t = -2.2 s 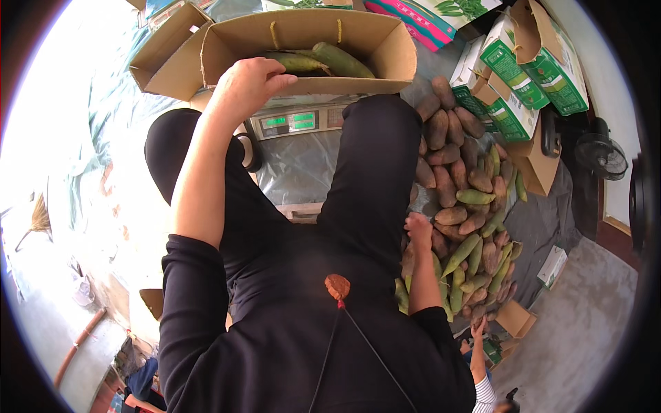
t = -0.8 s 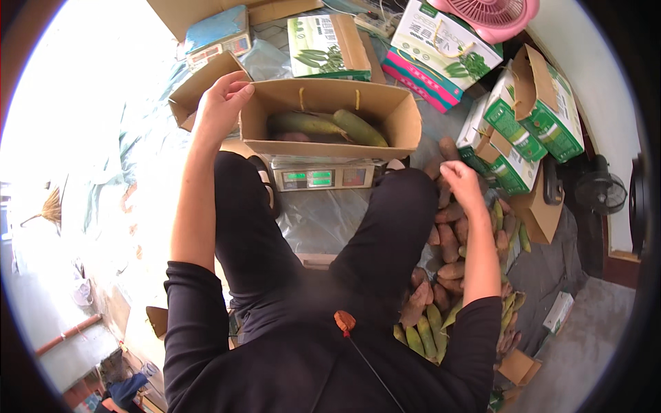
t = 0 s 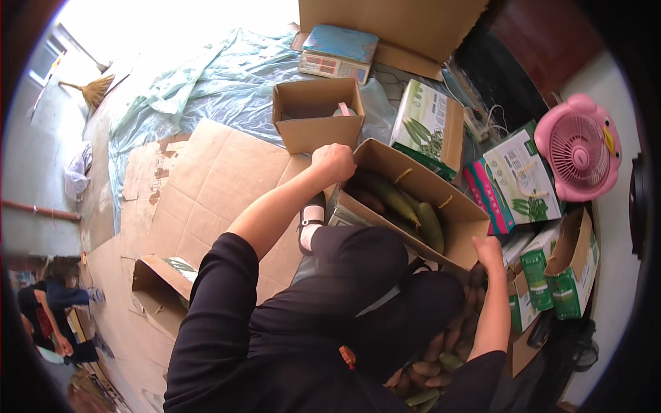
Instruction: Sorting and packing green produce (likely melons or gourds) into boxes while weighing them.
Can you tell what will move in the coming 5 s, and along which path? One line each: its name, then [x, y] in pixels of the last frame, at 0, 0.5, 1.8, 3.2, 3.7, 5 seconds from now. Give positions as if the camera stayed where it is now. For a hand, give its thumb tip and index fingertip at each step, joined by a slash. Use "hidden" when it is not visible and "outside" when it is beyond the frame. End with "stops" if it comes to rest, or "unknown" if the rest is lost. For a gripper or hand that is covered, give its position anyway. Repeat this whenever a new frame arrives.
cardboard box filled with green produce: [411, 204] [316, 181] [193, 278] hidden hidden hidden
green and white carton with yellow rope handles: [571, 263] [571, 263] [571, 263] [577, 269] [580, 272] [431, 220]
left hand: [353, 167]/[341, 163] [239, 174]/[233, 179] [254, 270]/[253, 246] [394, 242]/[396, 238] [397, 243]/[400, 238] [381, 231]/[384, 226]
right hand: [473, 237]/[479, 243] [413, 172]/[428, 178] [428, 225]/[425, 222] [549, 269]/[552, 276] [568, 281]/[564, 286] [503, 305]/[501, 295]

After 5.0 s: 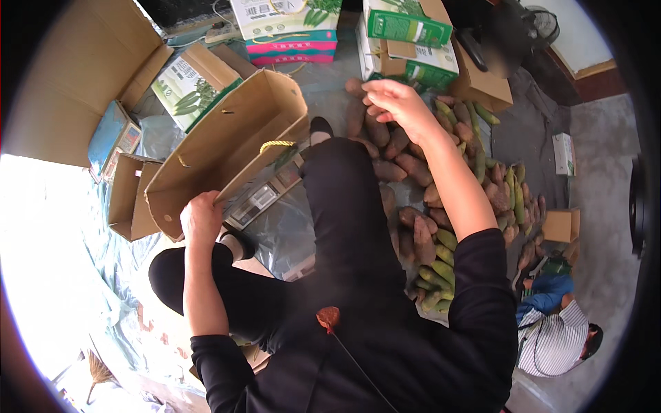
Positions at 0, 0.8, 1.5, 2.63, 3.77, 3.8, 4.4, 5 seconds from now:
green and white carton with yellow rope handles: [227, 150] [237, 156] [242, 152] [229, 153] [226, 147] [225, 146] [221, 159] [225, 154]
left hand: [222, 203]/[220, 196] [247, 174]/[242, 138] [235, 197]/[245, 180] [226, 198]/[223, 188] [213, 192]/[211, 192] [212, 193]/[211, 192] [217, 197]/[216, 188] [217, 194]/[215, 185]
right hand: [371, 94]/[364, 89] [396, 211]/[394, 207] [415, 244]/[415, 242] [490, 207]/[492, 205] [169, 186]/[171, 185] [168, 186]/[172, 185] [211, 148]/[208, 148] [439, 209]/[438, 205]

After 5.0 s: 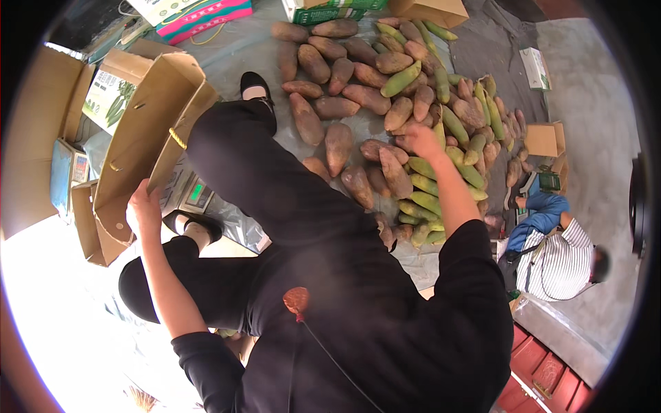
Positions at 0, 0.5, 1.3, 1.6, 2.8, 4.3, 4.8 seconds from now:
green and white carton with yellow rope handles: [153, 145] [154, 139] [151, 149] [152, 143] [143, 159] [153, 144] [151, 141]
long green radish: [423, 167] [423, 167] [428, 169] [430, 170] [150, 133] [172, 119] [172, 119]
left hand: [157, 188]/[153, 179] [155, 188]/[152, 180] [156, 200]/[152, 189] [159, 195]/[158, 186] [160, 195]/[159, 185] [153, 198]/[150, 190] [157, 200]/[155, 193]
right hand: [407, 138]/[405, 134] [438, 189]/[445, 182] [443, 190]/[454, 178] [439, 184]/[447, 178] [160, 115]/[164, 94] [390, 107]/[395, 114] [392, 86]/[401, 92]

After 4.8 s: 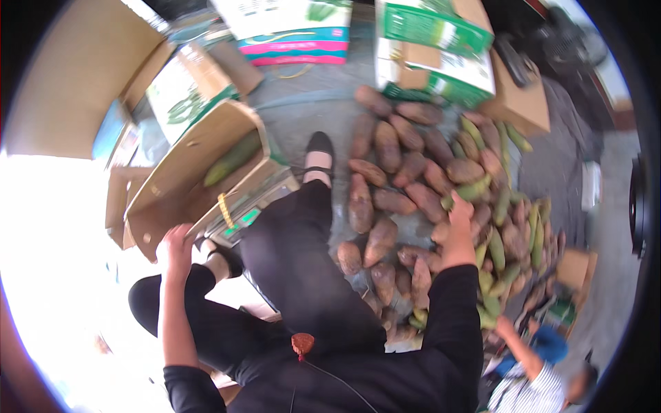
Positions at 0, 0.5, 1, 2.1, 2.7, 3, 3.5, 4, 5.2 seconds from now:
green radish with pale tapered tip: [468, 192] [443, 190] [216, 156] hidden [205, 195] stops
left hand: [191, 236]/[192, 227] [198, 235]/[202, 228] [206, 238]/[210, 229] [207, 232]/[210, 227] [198, 229]/[201, 220] [197, 226]/[196, 215] [191, 222]/[191, 210] [190, 222]/[188, 211] [188, 220]/[184, 208]
right hand: [454, 190]/[461, 197] [444, 204]/[444, 198] [284, 176]/[273, 126] [180, 206]/[177, 198] [328, 190]/[325, 181] [369, 268]/[367, 263] [396, 292]/[395, 288] [419, 304]/[418, 303] [414, 292]/[413, 289]

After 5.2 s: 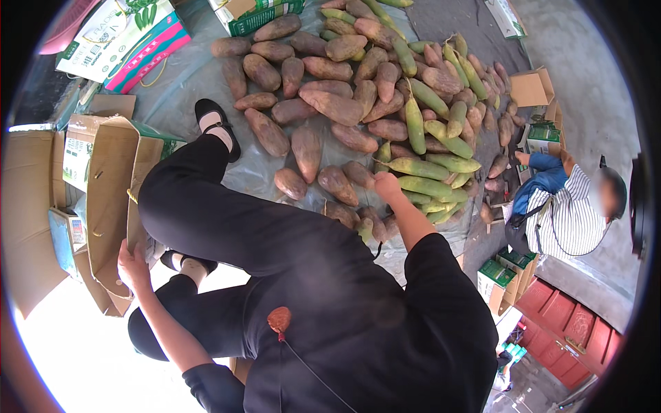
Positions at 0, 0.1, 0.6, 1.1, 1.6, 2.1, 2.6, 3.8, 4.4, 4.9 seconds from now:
thick green radish: [418, 168] [418, 168] [418, 168] [426, 169] [416, 155] [320, 97] [68, 190] [123, 186] stops
left hand: [136, 245]/[129, 238] [136, 245]/[129, 239] [136, 248]/[130, 243] [136, 250]/[131, 243] [143, 248]/[142, 239] [146, 250]/[145, 238] [144, 250]/[143, 237] [137, 250]/[126, 230] [200, 288]/[200, 282] [222, 290]/[215, 297]
right hand: [376, 180]/[375, 179] [385, 183]/[384, 180] [389, 170]/[388, 164] [383, 164]/[386, 164] [412, 135]/[409, 136] [355, 51]/[345, 54] [45, 120]/[51, 129] [348, 183]/[351, 186] [391, 180]/[392, 174] [396, 180]/[394, 171]

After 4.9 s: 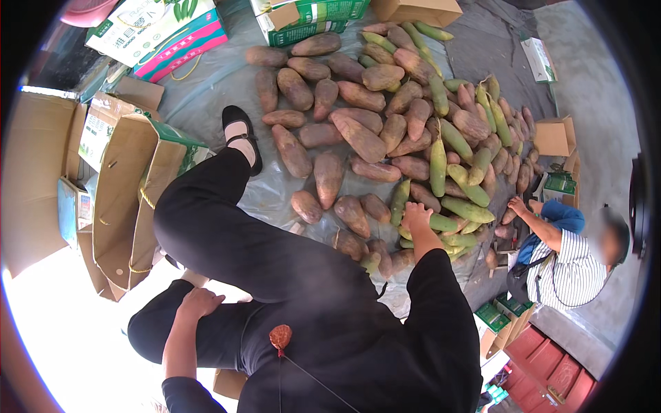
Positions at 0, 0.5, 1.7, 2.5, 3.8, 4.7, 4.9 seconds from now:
green radish: [439, 222] [435, 221] [397, 180] [122, 229] stops
left hand: [222, 298]/[214, 302] [221, 296]/[212, 300] [198, 267]/[192, 269] [152, 251]/[135, 236] [157, 247]/[140, 232] [158, 257]/[140, 242] [161, 255]/[142, 241]
right hand: [410, 217]/[409, 207] [401, 226]/[400, 225] [413, 169]/[416, 156] [119, 181]/[113, 164] [412, 208]/[414, 206] [397, 198]/[406, 194] [403, 184]/[409, 176]

